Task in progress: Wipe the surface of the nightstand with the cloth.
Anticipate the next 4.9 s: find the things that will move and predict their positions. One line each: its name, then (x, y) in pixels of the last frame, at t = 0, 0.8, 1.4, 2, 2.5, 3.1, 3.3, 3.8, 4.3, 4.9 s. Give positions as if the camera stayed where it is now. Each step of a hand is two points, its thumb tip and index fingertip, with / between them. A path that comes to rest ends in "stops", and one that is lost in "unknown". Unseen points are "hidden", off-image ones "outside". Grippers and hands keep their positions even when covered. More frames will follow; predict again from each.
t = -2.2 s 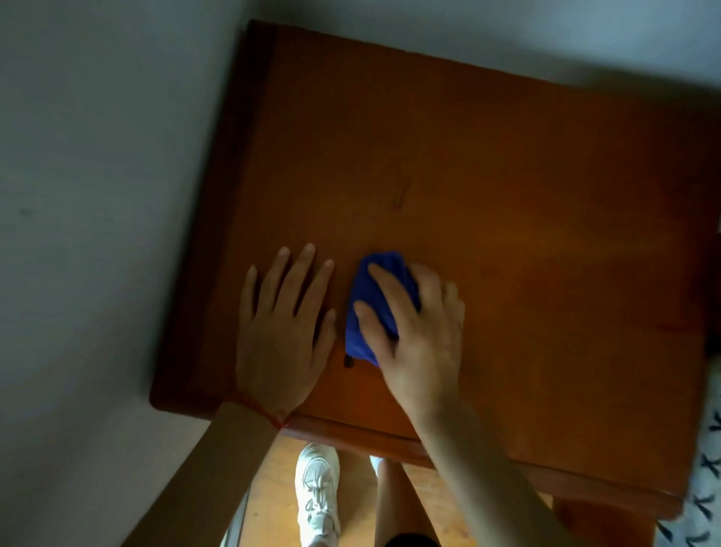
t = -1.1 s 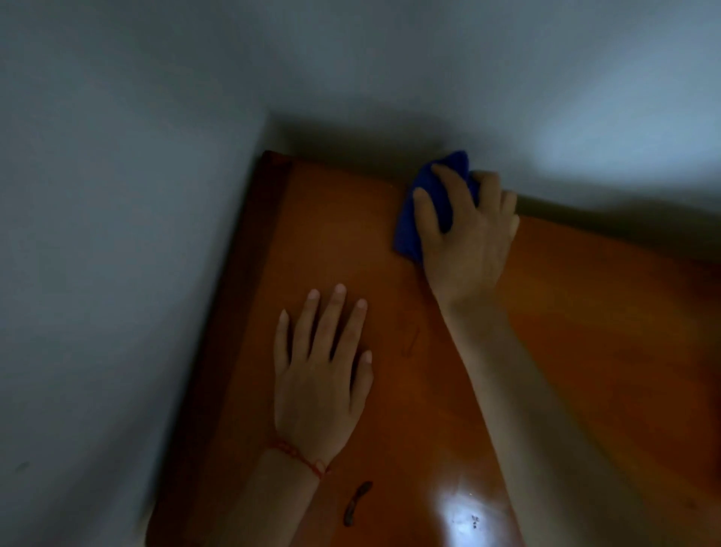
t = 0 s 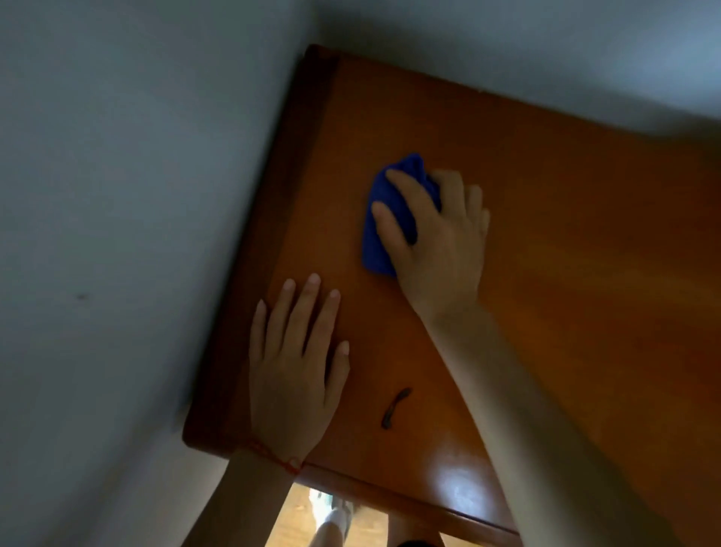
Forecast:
blue cloth: (399, 215) (365, 396) (325, 429) (330, 376) (347, 290) (366, 175) (376, 114) (351, 142) (324, 167) (286, 247)
left hand: (343, 331)/(330, 285) (300, 412)/(287, 366) (263, 437)/(243, 387) (262, 435)/(246, 386) (305, 374)/(286, 329) (345, 282)/(323, 239) (345, 282)/(321, 237) (342, 275)/(318, 234) (334, 302)/(302, 262) (316, 365)/(281, 326)
right hand: (379, 202)/(396, 175) (345, 387)/(364, 347) (301, 433)/(322, 388) (312, 374)/(334, 331) (327, 284)/(345, 246) (346, 159)/(355, 133) (359, 100)/(373, 75) (328, 128)/(340, 101) (298, 164)/(300, 136) (260, 254)/(261, 215)

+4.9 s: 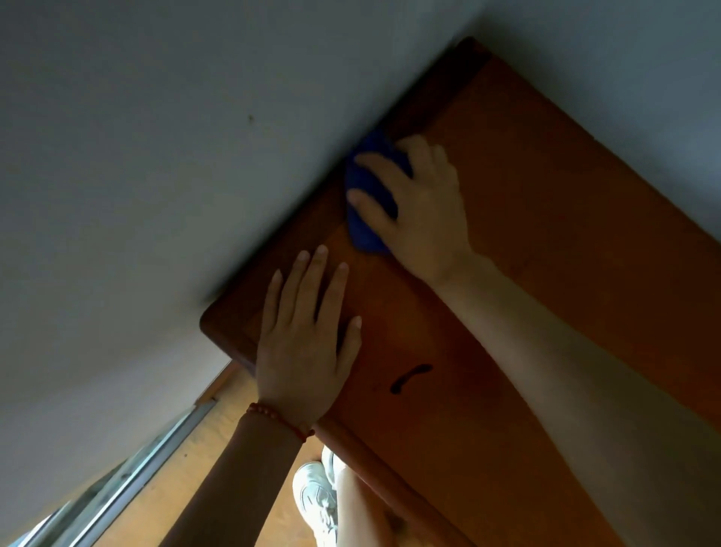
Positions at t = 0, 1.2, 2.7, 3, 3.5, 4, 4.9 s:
blue cloth: (377, 189) (324, 240) (278, 351) (280, 451) hidden hidden hidden
left hand: (357, 305)/(338, 257) (297, 351)/(252, 311) outside/(154, 498) outside unknown
right hand: (358, 182)/(367, 152) (294, 242)/(301, 202) (247, 359)/(251, 292) (242, 469)/(223, 394) unknown

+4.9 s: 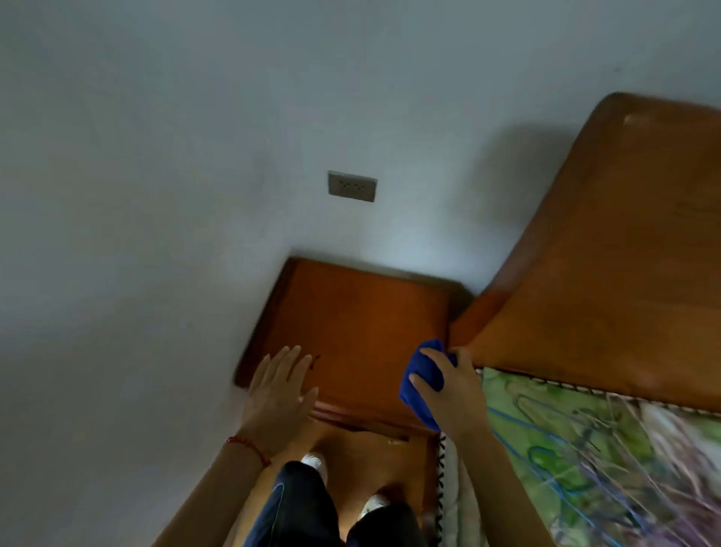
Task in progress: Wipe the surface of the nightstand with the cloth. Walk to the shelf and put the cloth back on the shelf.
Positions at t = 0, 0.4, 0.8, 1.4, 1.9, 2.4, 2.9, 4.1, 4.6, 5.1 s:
blue cloth: (426, 382) (538, 463) outside outside hidden hidden hidden hidden hidden hidden
left hand: (317, 378)/(308, 343) (418, 394)/(394, 384) (538, 417)/(516, 396) outside outside unknown
right hand: (413, 370)/(422, 344) (528, 444)/(543, 419) outside outside unknown

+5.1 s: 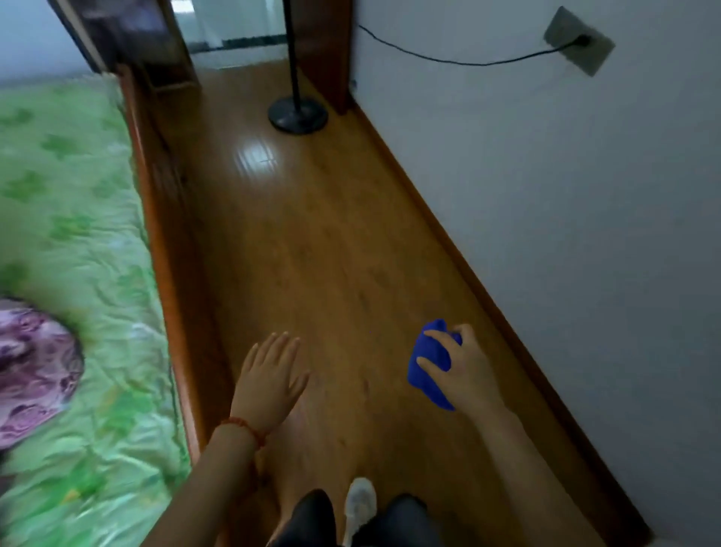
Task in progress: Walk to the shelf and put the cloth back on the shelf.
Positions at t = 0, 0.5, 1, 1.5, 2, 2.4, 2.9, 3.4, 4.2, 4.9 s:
blue cloth: (434, 362) (361, 239) (312, 120) (289, 44) (239, 2) outside outside outside outside outside
left hand: (311, 361)/(298, 326) (264, 257)/(250, 257) (232, 128)/(221, 136) (222, 47)/(207, 39) outside outside outside outside outside outside/(81, 5)
right hand: (420, 350)/(427, 326) (348, 232)/(350, 215) (304, 113)/(307, 102) (280, 39)/(281, 32) outside outside outside outside outside outside

